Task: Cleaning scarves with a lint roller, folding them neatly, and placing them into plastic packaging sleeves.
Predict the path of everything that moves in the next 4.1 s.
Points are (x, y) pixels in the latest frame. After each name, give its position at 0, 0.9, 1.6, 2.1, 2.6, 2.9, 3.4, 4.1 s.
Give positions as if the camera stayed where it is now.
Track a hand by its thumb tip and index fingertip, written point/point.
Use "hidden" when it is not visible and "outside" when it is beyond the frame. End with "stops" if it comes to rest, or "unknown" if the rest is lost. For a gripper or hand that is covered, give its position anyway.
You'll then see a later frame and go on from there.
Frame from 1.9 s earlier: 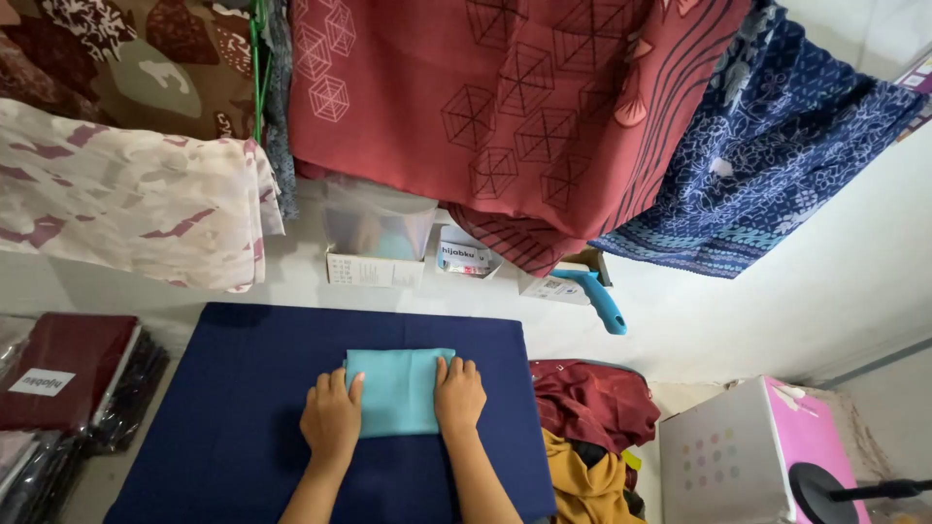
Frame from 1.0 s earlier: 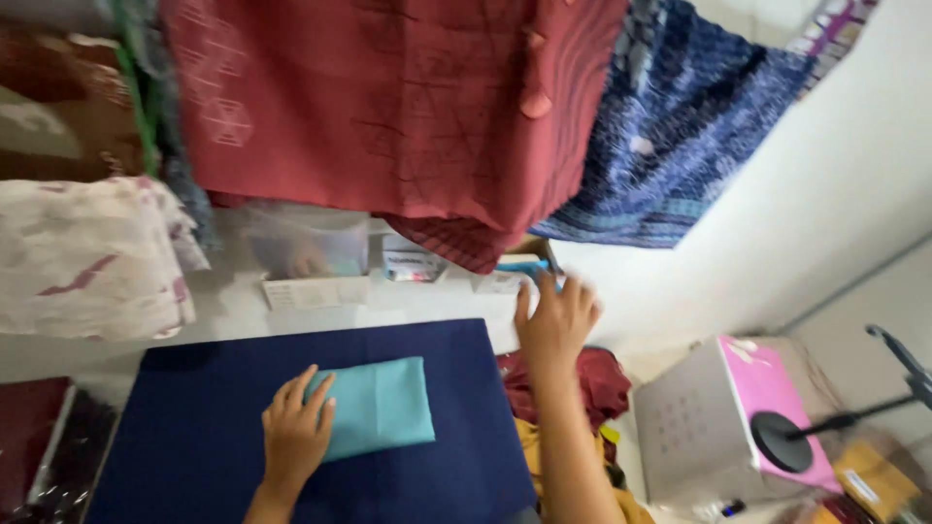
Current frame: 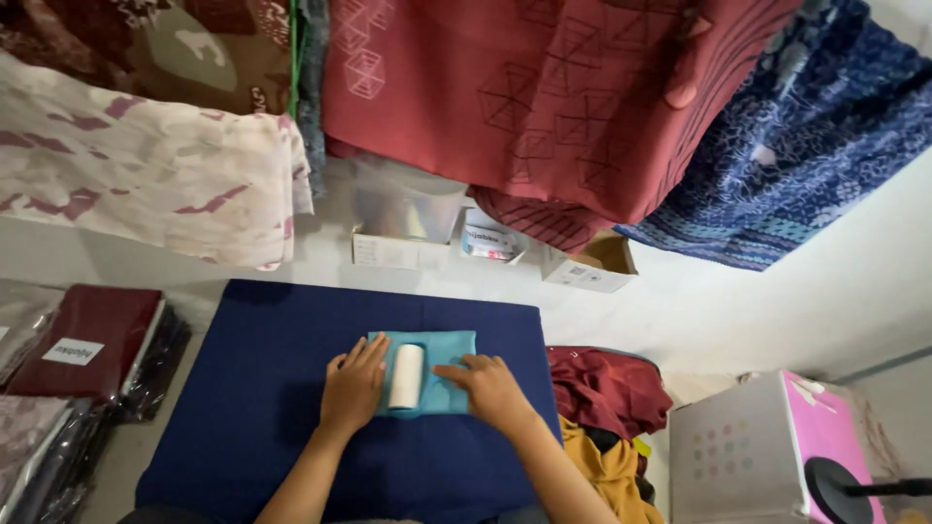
turquoise scarf: (425, 373) (425, 373) (429, 374) (443, 357) (434, 403) (427, 395) (410, 398) (436, 398)
blue lint roller: (434, 378) (482, 357) (525, 347) stops
left hand: (381, 365)/(390, 339) (378, 363)/(381, 335) (407, 351)/(394, 325) (407, 358)/(402, 336) (396, 420)/(388, 406) (394, 371)/(374, 382) (392, 371)/(377, 373) (388, 374)/(384, 365)
right hand: (455, 384)/(434, 374) (509, 368)/(485, 346) (475, 346)/(495, 338) (483, 367)/(494, 353) (477, 430)/(479, 418) (474, 380)/(477, 391) (419, 388)/(422, 357) (524, 370)/(547, 342)

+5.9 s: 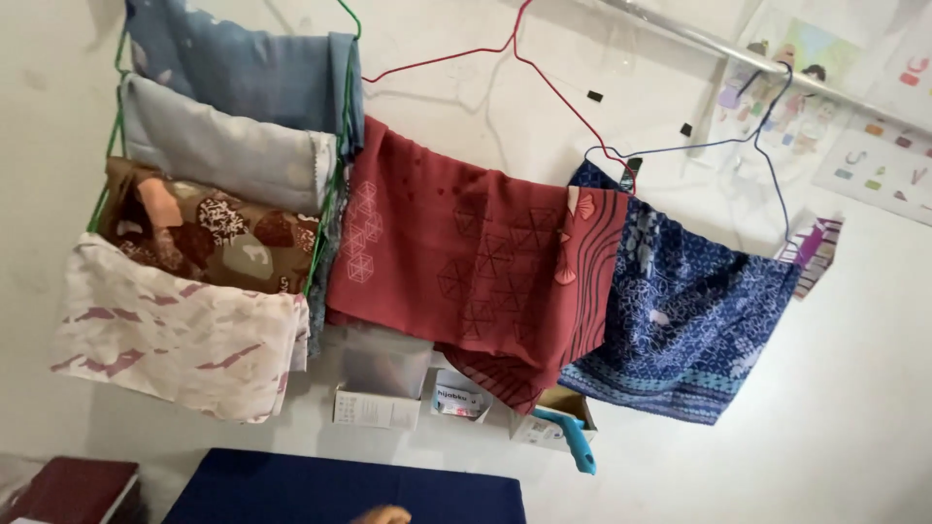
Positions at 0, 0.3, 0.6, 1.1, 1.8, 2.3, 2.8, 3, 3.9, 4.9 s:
turquoise scarf: hidden hidden hidden outside outside outside (387, 514) (395, 515) outside outside
clear plastic sleeve: hidden hidden hidden (369, 499) outside outside outside outside outside outside
left hand: (404, 509)/(403, 505) (420, 396)/(413, 377) (420, 353)/(416, 350) outside outside outside outside outside outside outside

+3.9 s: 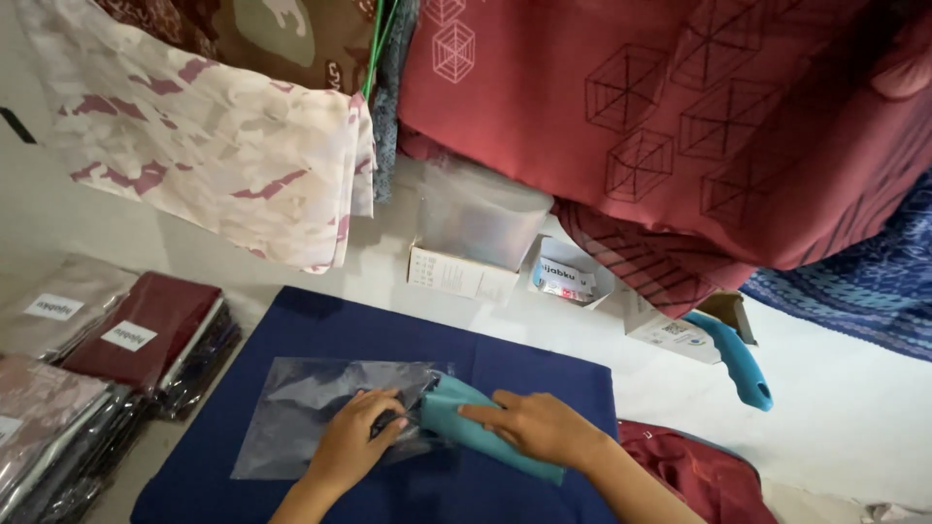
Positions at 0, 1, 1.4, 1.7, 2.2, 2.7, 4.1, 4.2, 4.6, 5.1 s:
turquoise scarf: (488, 429) (433, 495) (425, 469) (430, 461) (424, 431) (422, 429) (456, 452) (468, 453) (469, 450) (441, 432)
clear plastic sleeve: (344, 416) (316, 420) (344, 393) (355, 392) (362, 403) (355, 395) (384, 419) (389, 414) (393, 413) (394, 406)
left hand: (403, 426)/(398, 416) (368, 464)/(371, 453) (352, 448)/(315, 434) (364, 443)/(379, 420) (364, 434)/(402, 423) (352, 435)/(396, 423) (416, 443)/(420, 410) (452, 442)/(459, 404) (471, 452)/(474, 406) (479, 447)/(475, 401)
right hand: (493, 428)/(463, 408) (427, 469)/(409, 412) (431, 445)/(411, 411) (438, 444)/(427, 395) (441, 446)/(431, 397) (445, 445)/(433, 406) outside/(466, 477) outside/(459, 490) outside/(472, 484) (480, 500)/(461, 466)

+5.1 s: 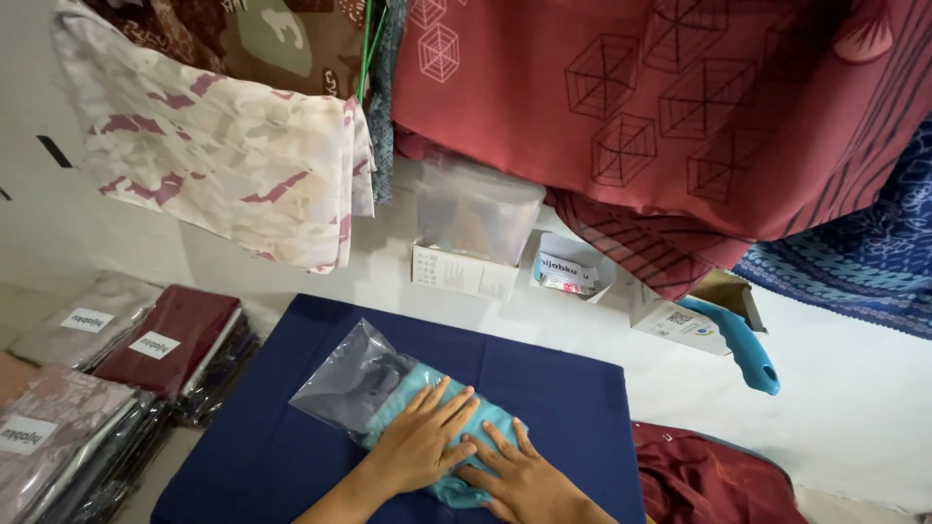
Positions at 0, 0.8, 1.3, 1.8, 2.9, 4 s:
turquoise scarf: (440, 432) (416, 419) (375, 390) (368, 390) (434, 433) (420, 430)
clear plastic sleeve: (393, 406) (396, 406) (393, 403) (391, 405) (451, 437) (439, 434)
left hand: (476, 445)/(474, 401) (476, 446)/(474, 401) (476, 442)/(481, 397) (444, 404)/(454, 369) (428, 422)/(420, 381) (374, 414)/(356, 364)
right hand: (480, 501)/(462, 468) (474, 491)/(460, 456) (452, 470)/(441, 458) (443, 463)/(421, 436) (440, 453)/(465, 391) (492, 409)/(494, 394)

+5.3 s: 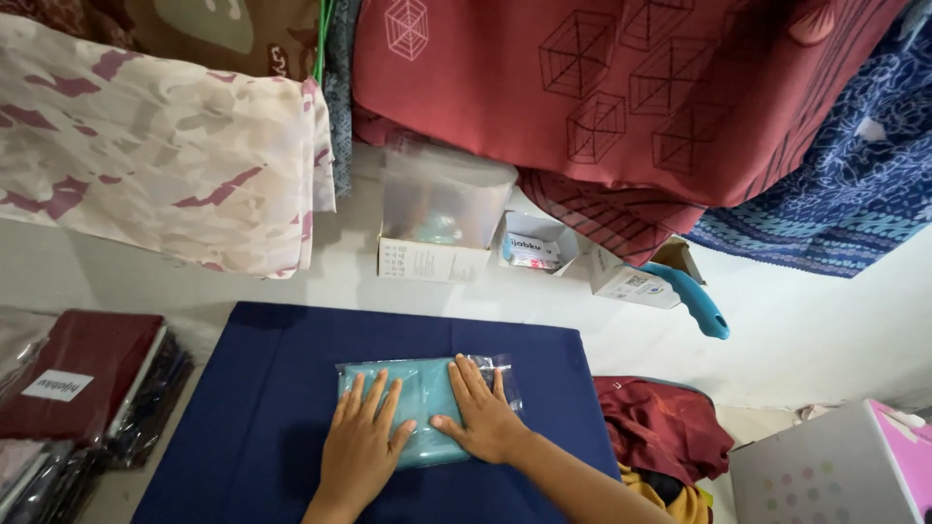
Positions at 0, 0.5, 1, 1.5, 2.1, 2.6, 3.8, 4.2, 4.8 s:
turquoise scarf: (417, 413) (406, 460) (415, 460) (438, 485) (422, 478) (410, 471) stops
clear plastic sleeve: (431, 412) (414, 438) (420, 445) (454, 489) (457, 488) (435, 480) stops
white hijabku label card: hidden hidden hidden hidden hidden hidden (521, 443) (495, 438) (479, 443)
left hand: (414, 424)/(394, 384) (382, 429)/(350, 455) (375, 362)/(380, 364) (376, 356)/(373, 356) (489, 403)/(488, 399) (398, 406)/(387, 372) (433, 473)/(433, 439) (468, 498)/(467, 461) (470, 498)/(469, 451)
right hand: (435, 417)/(452, 366) (488, 401)/(502, 429) (481, 380)/(489, 385) (516, 385)/(540, 323) (540, 452)/(530, 419) (548, 258)/(548, 258) (533, 445)/(533, 427) (508, 439)/(514, 428) (490, 444)/(495, 437)

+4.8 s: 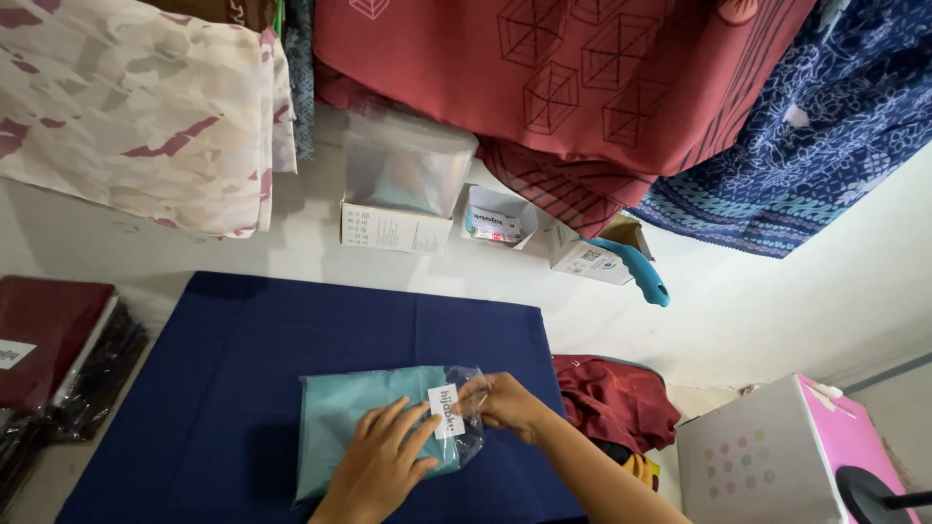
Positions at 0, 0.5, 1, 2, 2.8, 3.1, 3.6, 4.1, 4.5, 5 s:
clear plastic sleeve: (392, 428) (392, 428) (392, 428) (392, 428) (392, 428) (392, 428) (392, 428) (392, 428) (405, 428) (440, 430)
white hijabku label card: (446, 410) (430, 414) (417, 420) (415, 419) (414, 420) (405, 421) (391, 427) stops
left hand: (435, 462)/(435, 418) (438, 465)/(435, 416) (436, 463)/(430, 410) (407, 454)/(383, 399) (409, 453)/(386, 397) (409, 457)/(387, 398) (411, 455)/(388, 399) (413, 453)/(389, 398) (414, 454)/(392, 395) (455, 378)/(438, 356)
right hand: (456, 411)/(461, 404) (440, 411)/(444, 411) (437, 421)/(435, 412) (451, 398)/(430, 410) (453, 387)/(432, 406) (446, 390)/(422, 410) (433, 406)/(408, 413) (461, 367)/(441, 404) (505, 414)/(501, 414) (512, 419)/(508, 418)

